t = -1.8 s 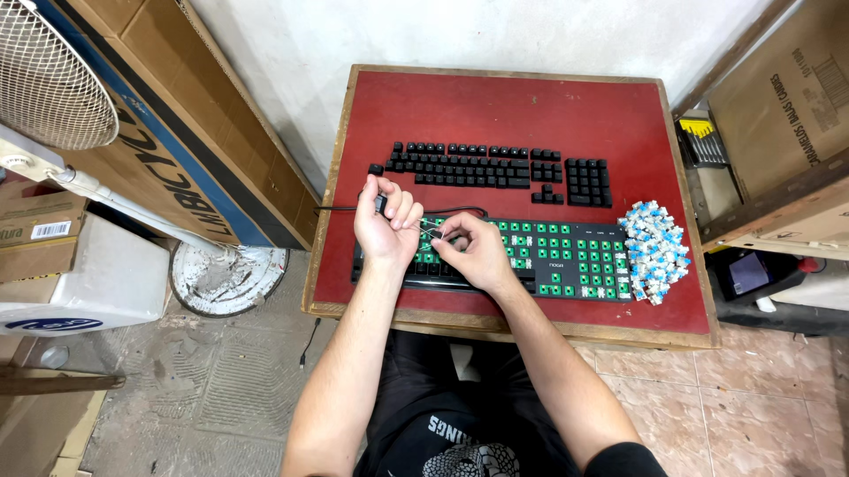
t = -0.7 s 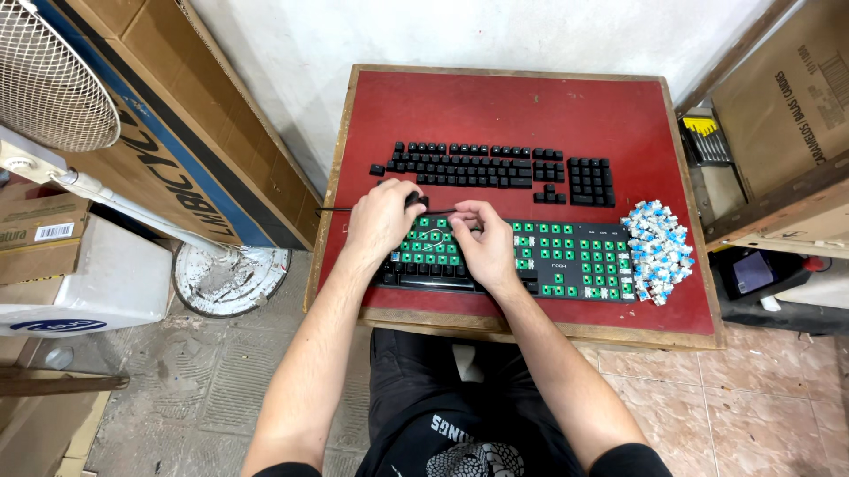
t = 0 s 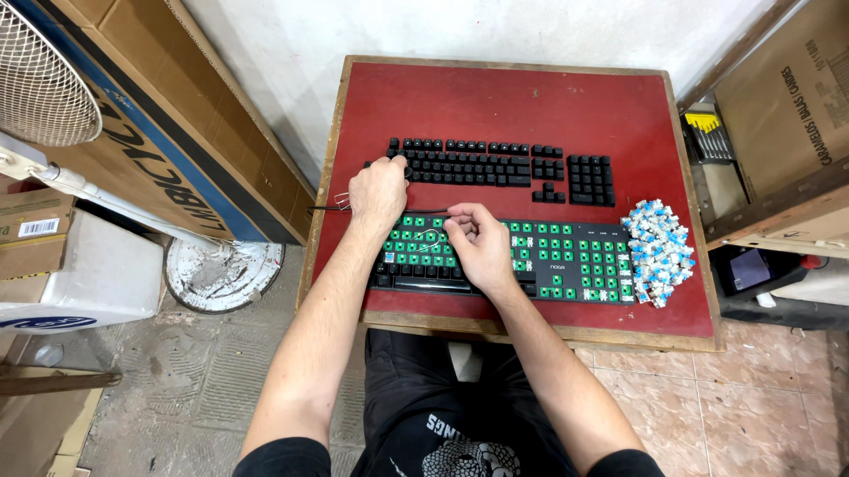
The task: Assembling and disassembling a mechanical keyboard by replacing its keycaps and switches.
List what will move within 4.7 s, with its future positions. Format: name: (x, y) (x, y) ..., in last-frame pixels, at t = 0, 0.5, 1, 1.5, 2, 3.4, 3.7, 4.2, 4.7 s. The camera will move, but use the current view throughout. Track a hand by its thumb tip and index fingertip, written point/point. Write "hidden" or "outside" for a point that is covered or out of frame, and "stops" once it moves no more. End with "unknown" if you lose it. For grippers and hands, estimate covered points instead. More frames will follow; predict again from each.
black-handled wire keycap puller: (365, 192) (364, 192) (391, 171) (369, 210) (368, 212) stops
small metal switch puller: (427, 240) (427, 240) (427, 240) (428, 242) (399, 253) (475, 241) (579, 245) (714, 225) (698, 226)
blue and white key switch: (389, 257) (389, 257) (389, 257) (389, 257) (389, 257) (465, 240) (562, 240) (692, 223) hidden
left hand: (401, 183)/(400, 173) (401, 181)/(403, 173) (405, 166)/(400, 166) (379, 206)/(374, 205) stops
right hand: (452, 224)/(452, 213) (451, 224)/(451, 213) (444, 228)/(442, 223) (432, 252)/(426, 230) (410, 262)/(402, 245) (479, 250)/(477, 231) (574, 253)/(575, 234) (690, 227)/(698, 216) (679, 225)/(681, 209)

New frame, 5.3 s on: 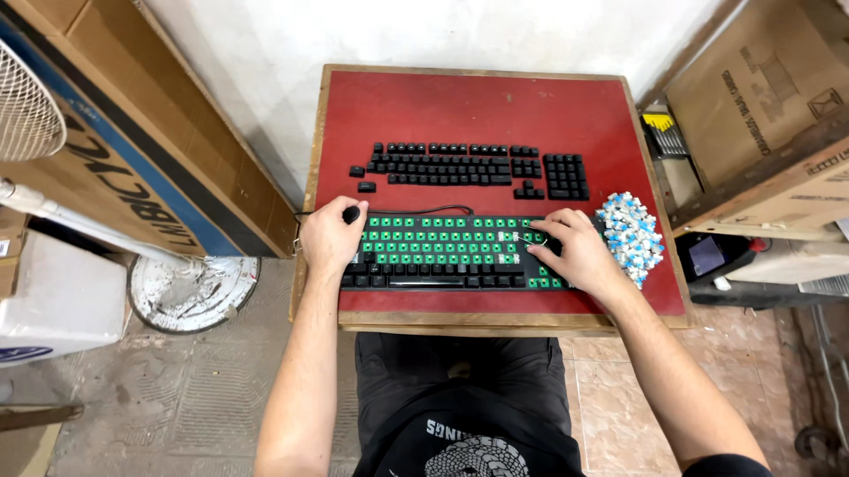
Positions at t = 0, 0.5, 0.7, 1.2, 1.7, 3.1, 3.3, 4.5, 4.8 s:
black-handled wire keycap puller: (350, 215) (352, 213) (343, 208) (335, 214) (347, 223) (366, 197) (381, 199) (331, 185) (327, 186)
small black keycap: hidden hidden hidden hidden hidden (422, 210) (420, 207) (378, 171) (376, 170)
left hand: (364, 206)/(359, 207) (364, 205)/(361, 206) (357, 195)/(353, 199) (342, 190)/(362, 216) (357, 202)/(372, 230) (341, 164)/(372, 180) (408, 193)/(404, 183) (370, 181)/(376, 176) (374, 177)/(375, 167)
right hand: (532, 249)/(532, 225) (435, 235)/(432, 224) (400, 237)/(399, 235) (410, 229)/(410, 233) (409, 227)/(409, 234) (417, 220)/(414, 200) (417, 218)/(419, 196) (423, 215)/(418, 203) (423, 214)/(417, 205)

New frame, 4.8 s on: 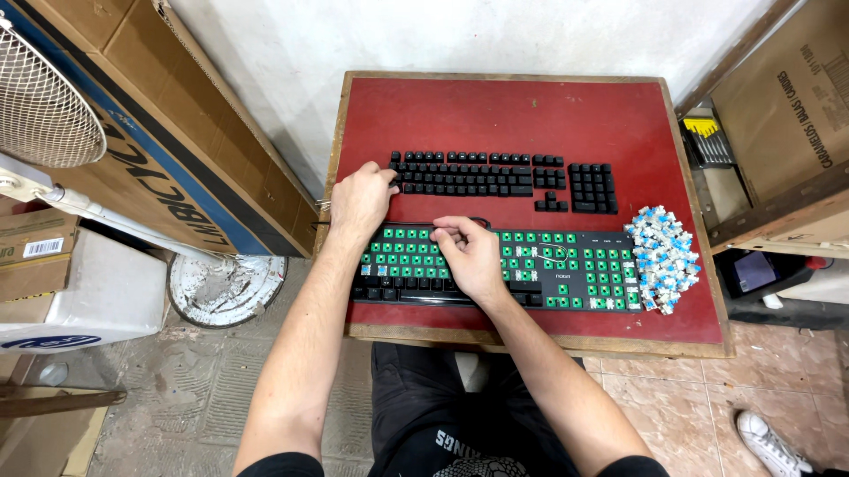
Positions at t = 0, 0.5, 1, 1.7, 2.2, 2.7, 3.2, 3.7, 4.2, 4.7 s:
black-handled wire keycap puller: (345, 200) (340, 205) (337, 207) (346, 195) (343, 196) (340, 203) (340, 204) (351, 208) (363, 198) (365, 206)
medium black keycap: hidden (373, 185) (374, 187) (384, 176) stops
left hand: (392, 192)/(393, 181) (378, 194)/(378, 183) (376, 191)/(377, 189) (378, 181)/(386, 181) (376, 179)/(384, 179) (376, 192)/(380, 192) (377, 189)/(381, 186) (377, 195)/(376, 196) (371, 195)/(369, 195) (370, 199)/(368, 200)
right hand: (439, 232)/(434, 223) (438, 233)/(433, 226) (438, 233)/(432, 227) (438, 234)/(432, 228) (438, 233)/(432, 227) (437, 234)/(431, 229) (437, 234)/(430, 229) (447, 222)/(437, 220) (525, 198)/(517, 191) (528, 199)/(521, 189)

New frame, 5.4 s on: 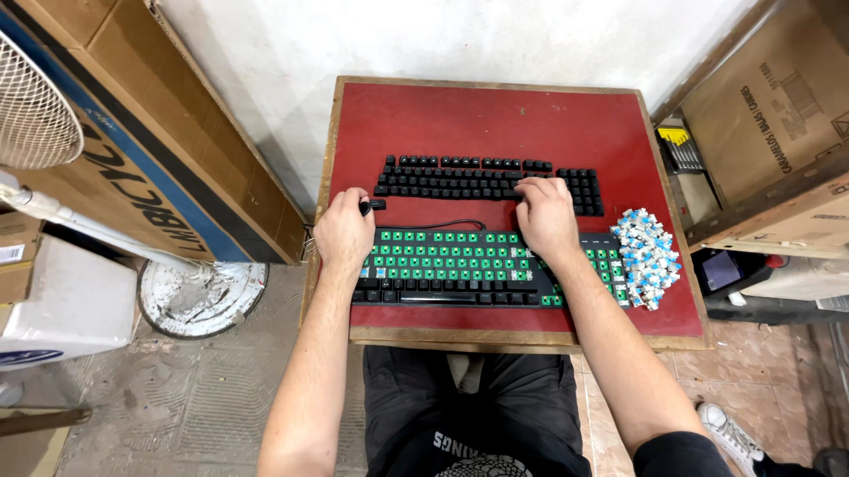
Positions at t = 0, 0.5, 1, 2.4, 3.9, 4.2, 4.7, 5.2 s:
black-handled wire keycap puller: (362, 209) (341, 216) (347, 208) (350, 236) (352, 237) (347, 240) (342, 243) (339, 243)
small metal switch puller: hidden hidden hidden (480, 239) (456, 256) (561, 262) (679, 269) (671, 267)
blue and white key switch: (381, 272) (381, 272) (381, 272) (381, 272) (443, 258) (543, 260) (660, 266) hidden
left hand: (365, 202)/(364, 200) (372, 206)/(375, 202) (376, 195)/(375, 192) (361, 228)/(356, 228) (362, 230)/(356, 229) (358, 230)/(351, 231) stops
right hand: (525, 201)/(516, 192) (518, 203)/(511, 200) (487, 232)/(480, 231) (490, 259)/(484, 238) (457, 269)/(451, 248) (556, 273)/(557, 253) (664, 272)/(672, 257) (653, 270)/(661, 251)

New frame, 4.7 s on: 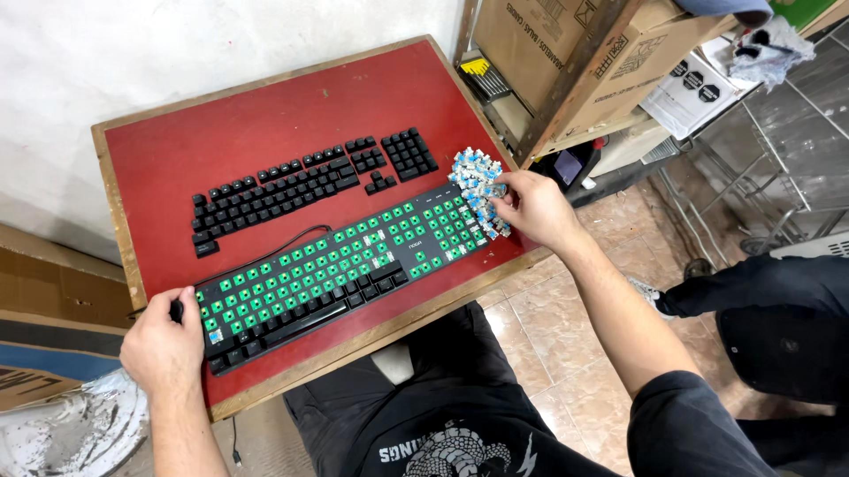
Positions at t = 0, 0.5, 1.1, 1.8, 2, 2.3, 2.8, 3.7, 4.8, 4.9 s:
small metal switch puller: (501, 193) (490, 196) (327, 263) (215, 325) (210, 328) (221, 317) (391, 228) (500, 155) (447, 190) (435, 199)
blue and white key switch: (215, 335) (215, 335) (215, 335) (215, 335) (208, 334) (215, 323) (378, 232) (486, 161) hidden hidden
right hand: (494, 200)/(495, 184) (482, 204)/(480, 184) (324, 274)/(310, 255) (227, 333)/(214, 318) (224, 338)/(212, 323) (231, 325)/(215, 308) (393, 239)/(384, 220) (494, 165)/(496, 154) (452, 202)/(449, 182) (443, 210)/(438, 189)

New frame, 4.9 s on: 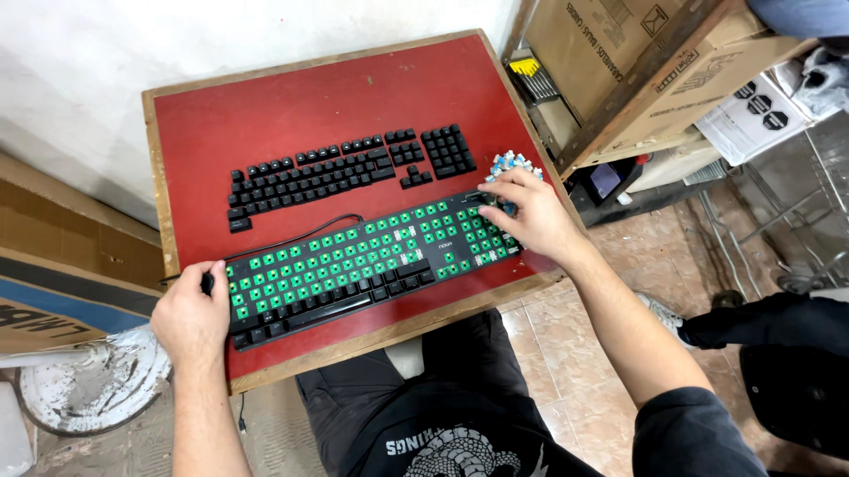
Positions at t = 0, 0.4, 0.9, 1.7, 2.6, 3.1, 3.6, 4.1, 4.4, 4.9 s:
black-handled wire keycap puller: (207, 282) (212, 281) (213, 279) (209, 282) (212, 275) (195, 273) (270, 247) (361, 235) (417, 227) (440, 227)
small metal switch puller: (475, 199) (461, 201) (464, 186) (446, 184) (433, 189) stops
left hand: (216, 266)/(212, 269) (224, 264)/(216, 268) (225, 265)/(217, 269) (221, 263)/(213, 269) (222, 259)/(218, 262) (205, 243)/(223, 248) (276, 221)/(306, 232) (362, 209)/(385, 188) (387, 242)/(382, 210) (369, 243)/(360, 236)
right hand: (481, 210)/(479, 189) (473, 201)/(466, 193) (473, 197)/(475, 199) (458, 187)/(460, 186) (400, 230)/(397, 231) (417, 215)/(410, 226) (432, 218)/(430, 211) (367, 261)/(367, 236) (405, 247)/(397, 223) (429, 233)/(424, 235)

